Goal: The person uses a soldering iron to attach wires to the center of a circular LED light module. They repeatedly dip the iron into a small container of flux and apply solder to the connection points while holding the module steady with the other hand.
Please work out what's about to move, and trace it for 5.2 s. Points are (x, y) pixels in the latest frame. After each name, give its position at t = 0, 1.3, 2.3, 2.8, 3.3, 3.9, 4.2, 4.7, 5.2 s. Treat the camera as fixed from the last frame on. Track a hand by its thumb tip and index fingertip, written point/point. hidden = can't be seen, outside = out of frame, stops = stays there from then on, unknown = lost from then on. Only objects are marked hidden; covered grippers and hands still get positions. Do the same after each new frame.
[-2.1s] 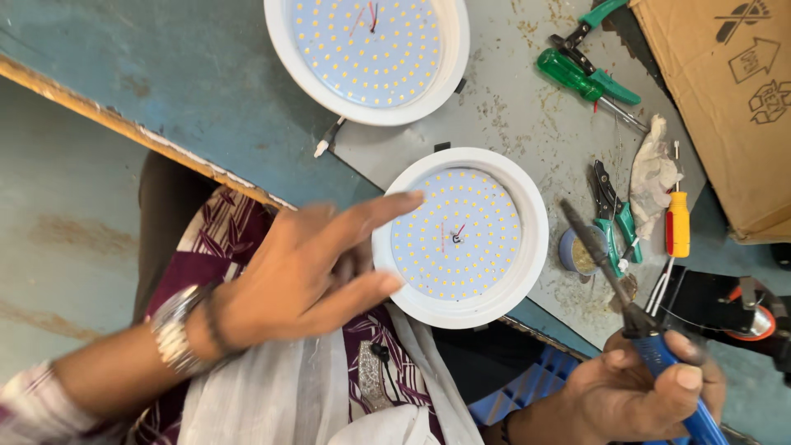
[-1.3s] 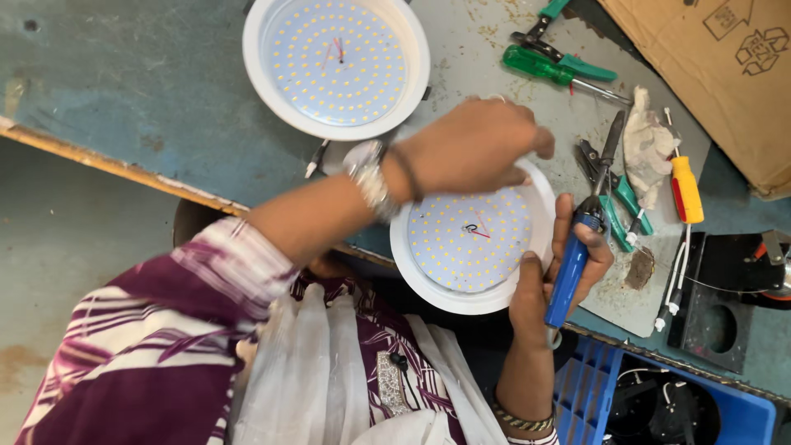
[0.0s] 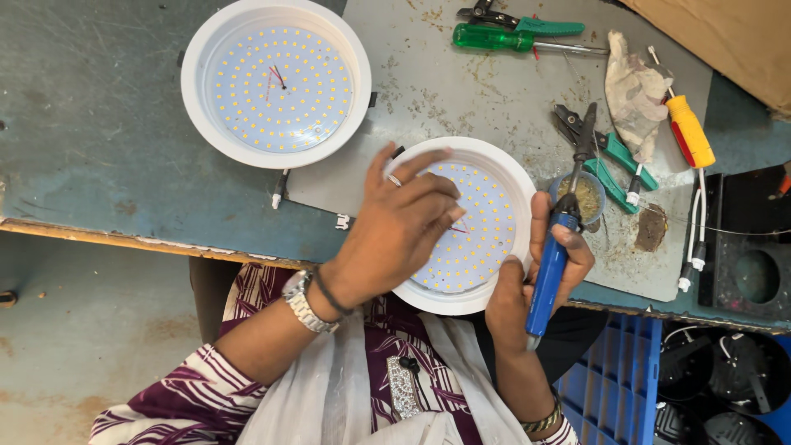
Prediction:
blue-handled soldering iron: (564, 222) (643, 201) (566, 191) (556, 194) (557, 195) (748, 213) (700, 199) (715, 262) (643, 274)
round white LED light module: (455, 226) (453, 223) (448, 212) (450, 212) stops
small round flux container: (580, 198) (581, 200) (493, 233) (489, 235) (490, 236) (630, 223) (608, 203) (591, 202) (591, 202)
left hand: (458, 218)/(452, 214) (441, 239)/(446, 234) (453, 226)/(449, 223) (455, 227)/(451, 220) (458, 227)/(450, 221) (450, 227)/(447, 225) (449, 229)/(437, 228) (449, 229)/(438, 228) (448, 227)/(443, 225)
right hand: (511, 262)/(554, 232) (555, 213)/(637, 187) (484, 268)/(542, 219) (479, 268)/(533, 220) (480, 269)/(534, 221) (604, 249)/(733, 230) (585, 221)/(686, 209) (739, 293)/(746, 245) (667, 270)/(657, 273)

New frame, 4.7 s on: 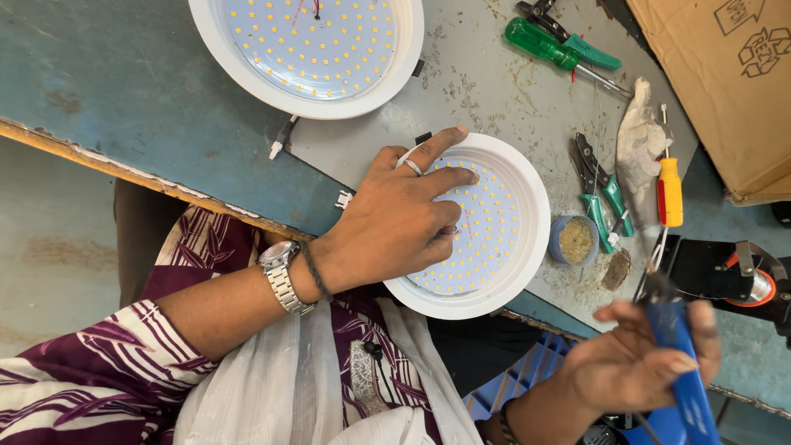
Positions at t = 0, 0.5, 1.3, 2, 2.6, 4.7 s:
blue-handled soldering iron: (667, 324) (602, 318) (617, 323) (601, 316) (607, 325) hidden
right hand: (683, 357)/(693, 315) (624, 320)/(613, 319) (642, 324)/(638, 319) (617, 310)/(620, 312) (629, 325)/(618, 324) (328, 161)/(315, 162)

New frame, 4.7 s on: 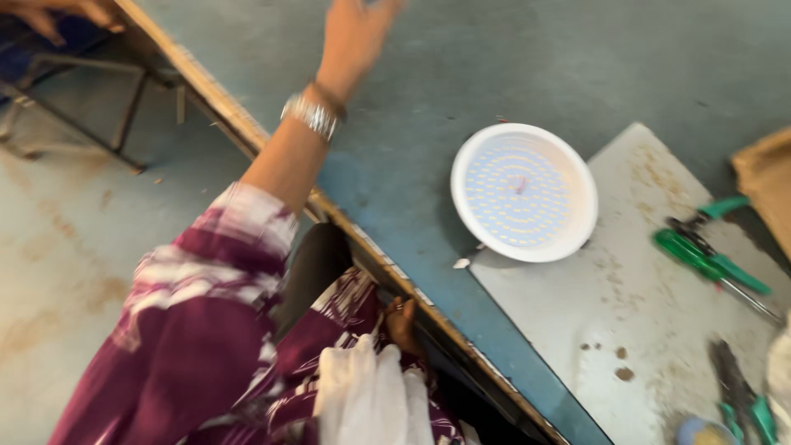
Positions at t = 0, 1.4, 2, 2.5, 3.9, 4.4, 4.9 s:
blue-handled soldering iron: hidden (641, 408) (655, 401) (660, 419) outside outside outside
round white LED light module: (524, 193) (576, 380) (564, 378) (551, 404) (558, 413) (565, 399) (559, 414)
small round flux container: (698, 433) (698, 433) (698, 433) (698, 433) (698, 433) outside outside
right hand: (468, 282)/(455, 278) (575, 423)/(643, 417) (587, 416)/(656, 407) (587, 428)/(655, 425) outside outside outside

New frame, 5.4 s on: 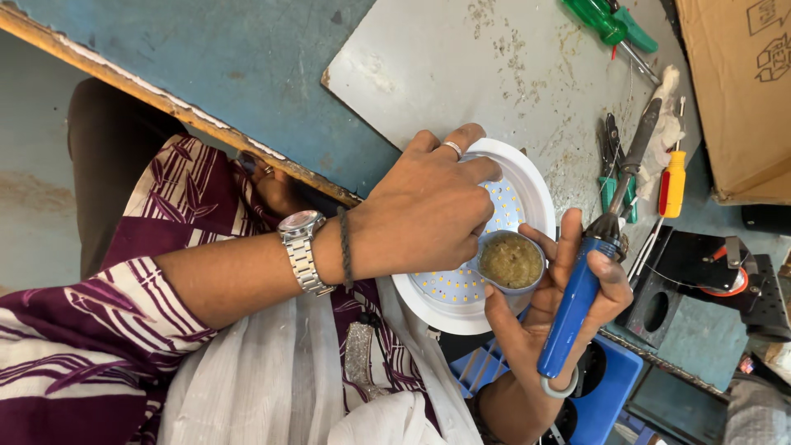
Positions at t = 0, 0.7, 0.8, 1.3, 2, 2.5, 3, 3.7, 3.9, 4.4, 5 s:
blue-handled soldering iron: (598, 245) (587, 243) (587, 243) (699, 290) (647, 261) (572, 312) (571, 233) (570, 231) (575, 228) (640, 272) (624, 286)
round white LED light module: (467, 236) (467, 233) (467, 233) (465, 237) (459, 256) (460, 256) (471, 199) (472, 196) (474, 195) stops
small round flux container: (510, 262) (506, 260) (506, 260) (598, 277) (578, 236) (572, 238) stops
left hand: (463, 229)/(460, 220) (463, 224)/(459, 219) (464, 225)/(459, 219) (457, 229)/(455, 228) (448, 249)/(452, 250) (439, 194)/(470, 209) (453, 190)/(469, 197) (469, 197)/(464, 196) (472, 199)/(466, 195) (466, 186)/(463, 182) (465, 182)/(460, 178)
right hand: (490, 293)/(587, 266) (484, 291)/(577, 261) (486, 292)/(578, 261) (560, 296)/(681, 305) (555, 246)/(640, 265) (475, 319)/(551, 327) (492, 258)/(562, 243) (491, 255)/(561, 243) (495, 256)/(565, 242) (569, 276)/(641, 282) (651, 286)/(652, 284)

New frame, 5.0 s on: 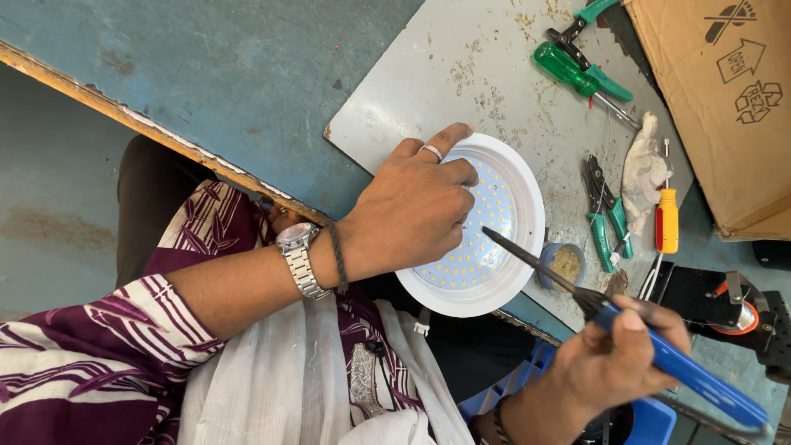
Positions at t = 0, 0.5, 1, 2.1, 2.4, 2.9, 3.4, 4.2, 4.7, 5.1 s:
blue-handled soldering iron: (615, 319) (597, 303) (601, 303) (567, 256) (561, 265) (591, 292) (555, 255) (529, 233) (525, 256) (533, 253)
round white LED light module: (462, 225) (461, 225) (460, 224) (453, 233) (444, 237) (400, 225) (424, 237) (425, 231) (427, 242) (428, 241)
left hand: (450, 218)/(447, 214) (450, 219)/(446, 214) (448, 219)/(446, 216) (443, 233)/(445, 225) (401, 327)/(417, 262) (404, 172)/(405, 150) unknown
right hand: (641, 319)/(644, 317) (612, 301)/(611, 296) (606, 300)/(606, 295) (586, 297)/(587, 263) (574, 298)/(578, 260) (597, 328)/(607, 280) (521, 284)/(550, 250) (480, 278)/(518, 249) (473, 288)/(514, 265) (478, 285)/(519, 265)

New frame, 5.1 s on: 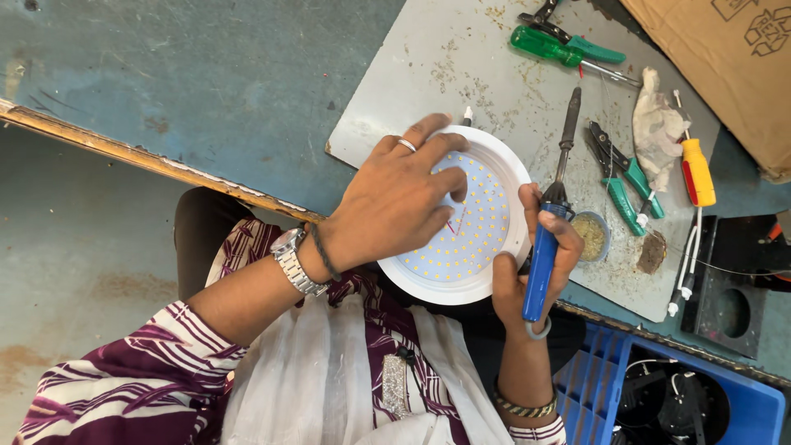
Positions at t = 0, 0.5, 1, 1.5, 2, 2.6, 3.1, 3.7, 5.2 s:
blue-handled soldering iron: (554, 210) (567, 173) (665, 237) (651, 233) (664, 236) (590, 194) (578, 183) (582, 186) (647, 288)
round white LED light module: (450, 215) (456, 201) (456, 202) (454, 205) (463, 217) (467, 208) (466, 205) (466, 205) (474, 205)
small round flux container: (590, 236) (590, 236) (590, 236) (584, 248) (560, 261) (498, 232) (487, 224) (495, 226) (587, 242)
left hand: (446, 209)/(451, 198) (455, 224)/(459, 219) (450, 206)/(445, 204) (450, 218)/(447, 211) (452, 224)/(452, 223) (459, 217)/(456, 213) (457, 212)/(454, 205) (459, 214)/(455, 207) (462, 206)/(457, 200)
right hand: (508, 254)/(540, 221) (523, 223)/(557, 186) (576, 252)/(659, 239) (555, 248)/(640, 233) (533, 282)/(652, 253) (496, 266)/(582, 207) (489, 260)/(572, 196) (494, 261)/(580, 196) (696, 304)/(674, 286)

